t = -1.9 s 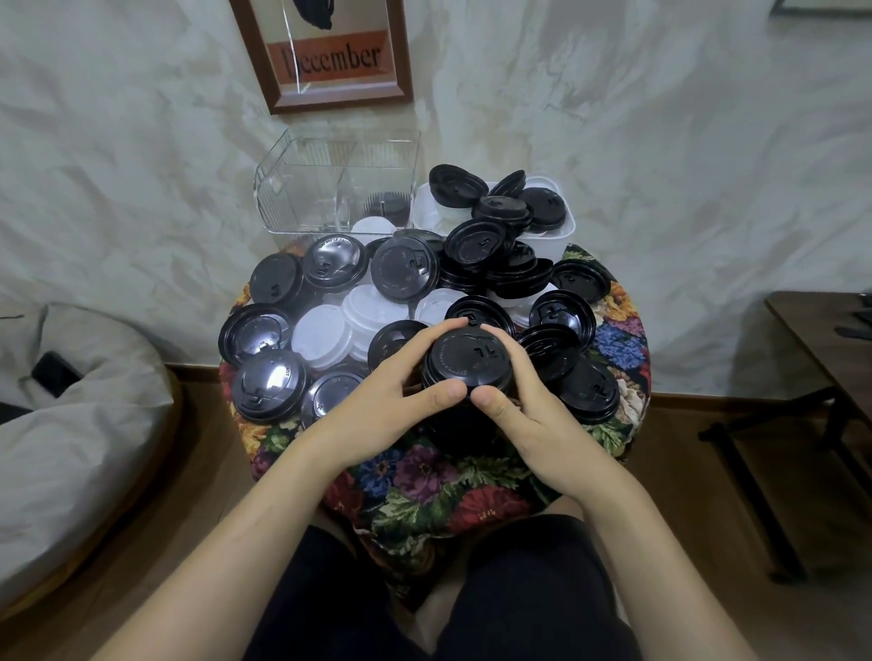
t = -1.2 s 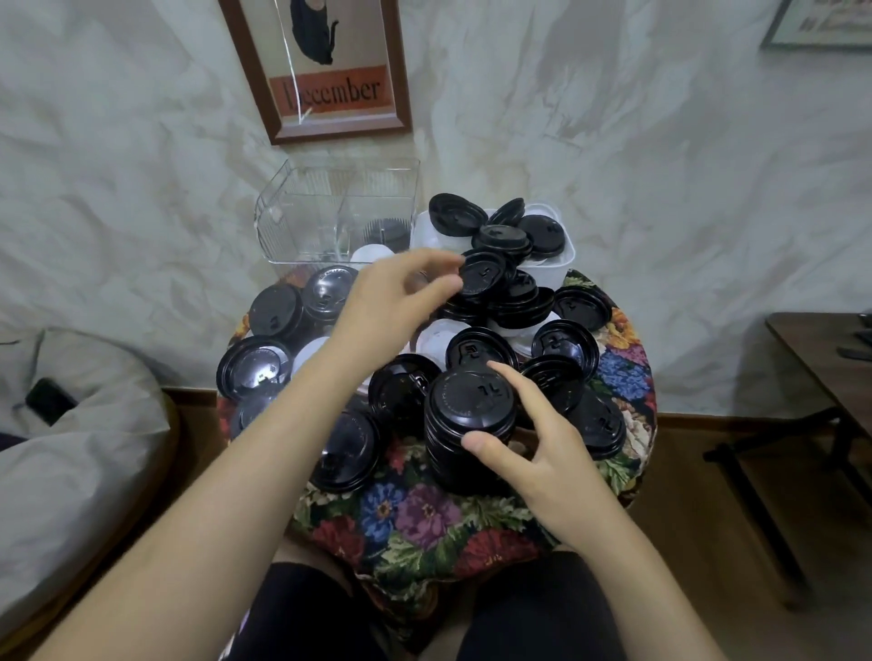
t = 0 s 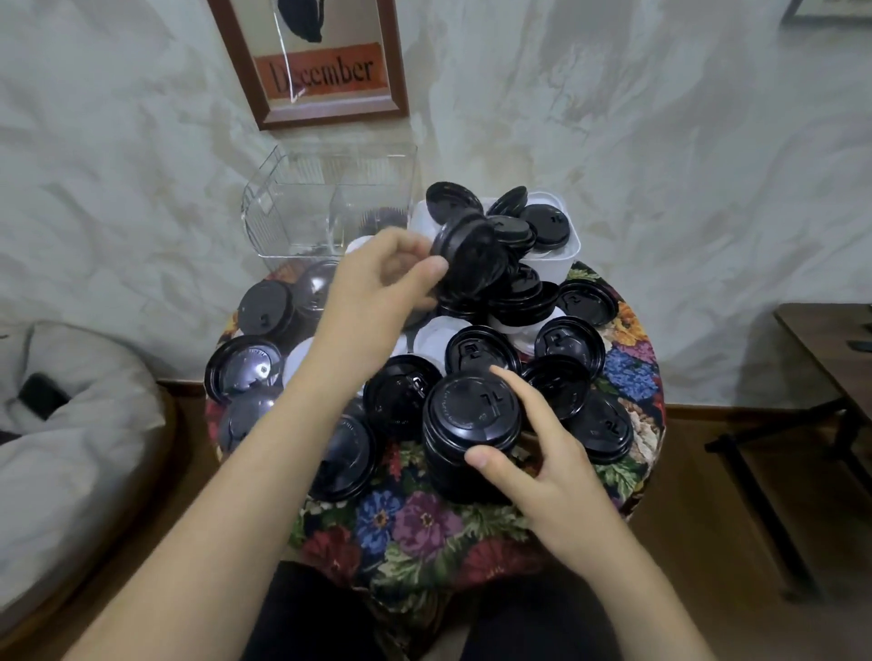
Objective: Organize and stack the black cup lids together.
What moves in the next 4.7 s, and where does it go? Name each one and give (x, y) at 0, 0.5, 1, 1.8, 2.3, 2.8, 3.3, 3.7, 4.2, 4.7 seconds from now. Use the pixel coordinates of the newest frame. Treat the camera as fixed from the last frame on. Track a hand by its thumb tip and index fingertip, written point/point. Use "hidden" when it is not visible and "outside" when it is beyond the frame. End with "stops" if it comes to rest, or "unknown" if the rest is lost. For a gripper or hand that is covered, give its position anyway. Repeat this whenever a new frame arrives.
black cup lid: (467, 253) (448, 375) (456, 391) (470, 408) (475, 401) (475, 402) (473, 402) stops
left hand: (435, 263)/(435, 260) (408, 375)/(428, 340) (447, 384)/(446, 344) (476, 414)/(468, 354) (478, 466)/(458, 360) (472, 459)/(458, 361) (481, 471)/(455, 360) (480, 466)/(458, 372) (484, 471)/(453, 353) (480, 465)/(457, 379)
right hand: (468, 455)/(486, 368) (468, 451)/(486, 370) (469, 455)/(487, 373) (486, 446)/(492, 361) (481, 440)/(488, 367) (485, 440)/(487, 370) (473, 434)/(477, 364) (470, 440)/(477, 365) (462, 441)/(475, 367) (465, 445)/(472, 364)

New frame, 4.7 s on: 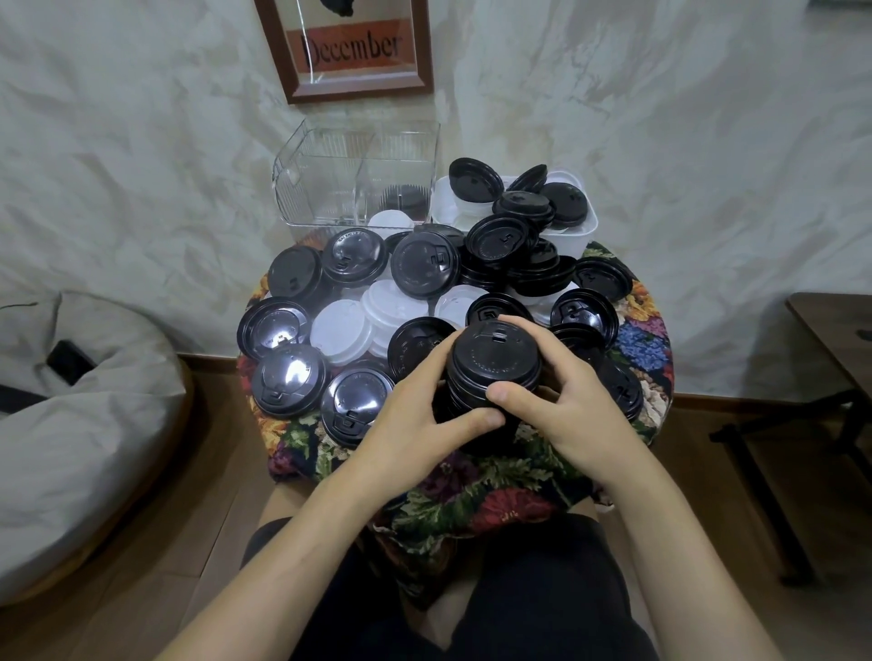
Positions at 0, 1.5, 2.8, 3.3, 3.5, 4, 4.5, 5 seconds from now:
black cup lid: (496, 238) (496, 238) (493, 241) (473, 227) (476, 274) (495, 341) (502, 339) (502, 346)
left hand: (500, 411)/(480, 334) (489, 386)/(476, 325) (484, 266)/(472, 258) (461, 239)/(454, 244) (439, 253)/(449, 238) (469, 323)/(475, 310) (476, 315)/(488, 310) (501, 349)/(498, 304)
right hand: (488, 390)/(495, 320) (497, 388)/(500, 323) (498, 384)/(504, 317) (500, 384)/(504, 317) (497, 384)/(506, 316) (501, 393)/(507, 323) (503, 395)/(514, 307) (501, 398)/(512, 312)

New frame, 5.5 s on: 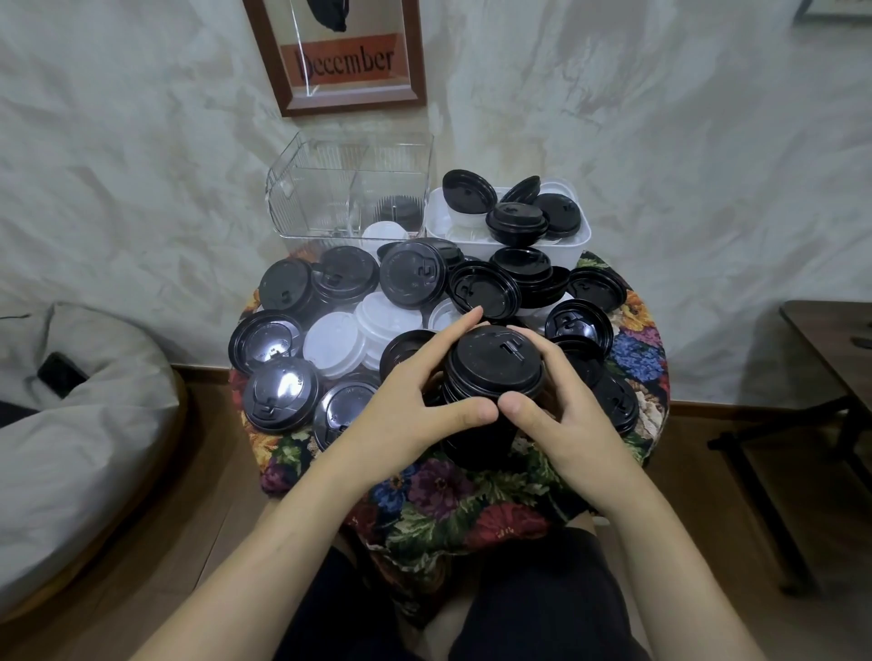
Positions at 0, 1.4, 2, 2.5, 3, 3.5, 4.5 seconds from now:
left hand: (500, 409)/(486, 318) (506, 414)/(475, 310) (490, 393)/(478, 322) (487, 401)/(477, 334) (496, 424)/(478, 336) (489, 432)/(476, 337) (487, 431)/(474, 339)
right hand: (497, 397)/(502, 332) (491, 398)/(509, 319) (500, 399)/(503, 332) (496, 408)/(502, 337) (491, 400)/(496, 316) (491, 403)/(492, 326) (484, 410)/(496, 333)

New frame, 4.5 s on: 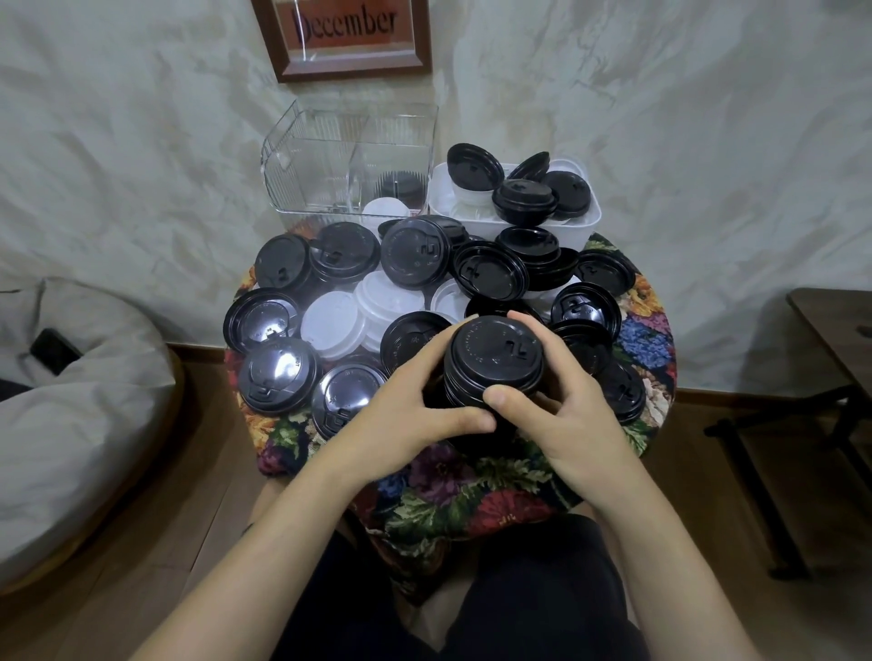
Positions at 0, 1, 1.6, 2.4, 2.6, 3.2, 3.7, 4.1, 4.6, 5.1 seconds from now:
black cup lid: (525, 195) (525, 195) (525, 195) (529, 189) (530, 191) (493, 172) (503, 337) stops
left hand: (492, 417)/(480, 322) (464, 370)/(475, 319) (477, 377)/(479, 315) (522, 202)/(517, 171) (539, 194)/(526, 168) (486, 184)/(485, 169) (497, 368)/(500, 327) (499, 378)/(488, 294) (489, 380)/(488, 310) (503, 405)/(487, 306)
right hand: (490, 396)/(503, 316) (496, 392)/(499, 318) (479, 394)/(497, 314) (483, 394)/(502, 313) (478, 395)/(503, 312) (483, 396)/(505, 313) (485, 400)/(509, 307) (485, 401)/(503, 317) (506, 380)/(511, 303) (496, 378)/(505, 299)

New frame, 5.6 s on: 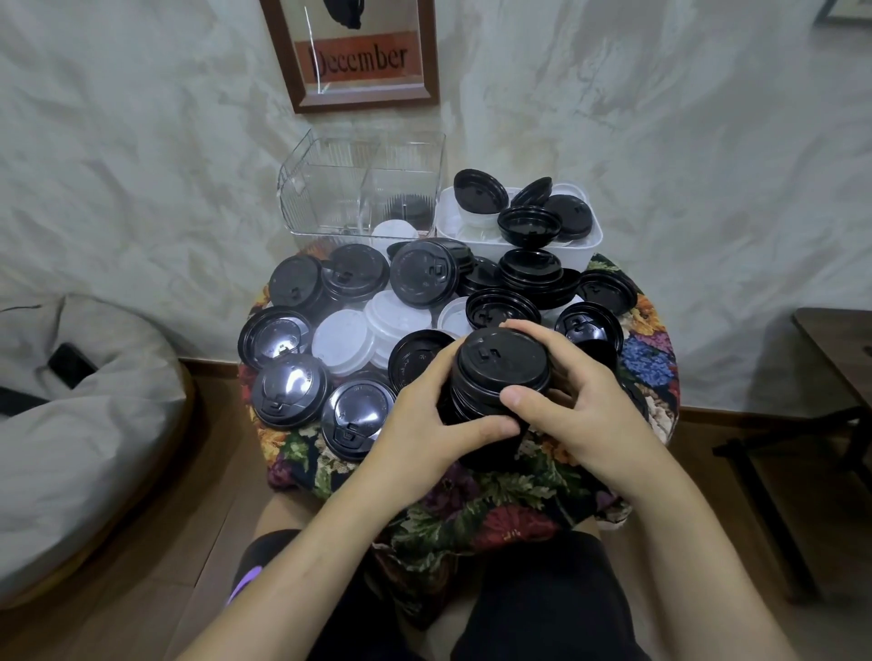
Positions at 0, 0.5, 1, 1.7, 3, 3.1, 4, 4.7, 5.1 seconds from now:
left hand: (514, 425)/(492, 344) (515, 420)/(489, 341) (512, 421)/(494, 342) (512, 422)/(492, 342) (510, 421)/(488, 323) (507, 420)/(489, 325) (506, 432)/(486, 330) (508, 403)/(488, 320) (500, 401)/(488, 328)
right hand: (501, 397)/(501, 329) (503, 397)/(498, 324) (505, 401)/(496, 326) (506, 403)/(495, 326) (504, 397)/(498, 323) (501, 404)/(495, 324) (479, 405)/(498, 317) (515, 395)/(506, 329) (513, 405)/(509, 327)

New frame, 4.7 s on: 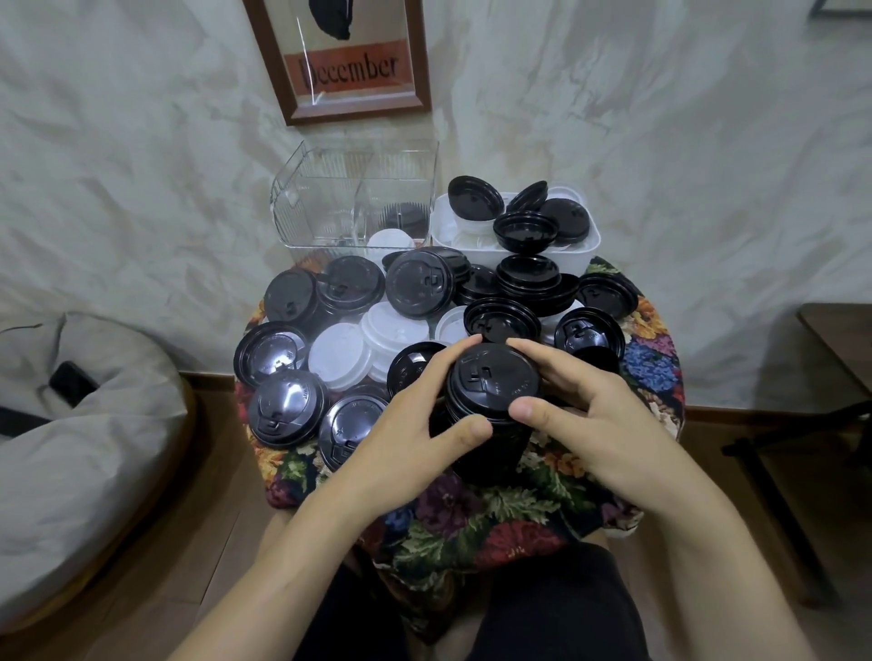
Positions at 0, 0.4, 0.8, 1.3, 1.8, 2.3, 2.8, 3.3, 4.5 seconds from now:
left hand: (506, 421)/(484, 332) (498, 417)/(485, 341) (492, 420)/(478, 347) (497, 418)/(484, 346) (497, 414)/(483, 345) (495, 412)/(477, 347) (494, 419)/(472, 334) (472, 456)/(449, 384) (480, 425)/(469, 363)
right hand: (514, 410)/(503, 341) (513, 421)/(506, 338) (504, 421)/(499, 339) (513, 417)/(507, 346) (515, 417)/(505, 348) (507, 415)/(500, 346) (510, 429)/(519, 347) (502, 462)/(515, 398) (507, 439)/(529, 356)

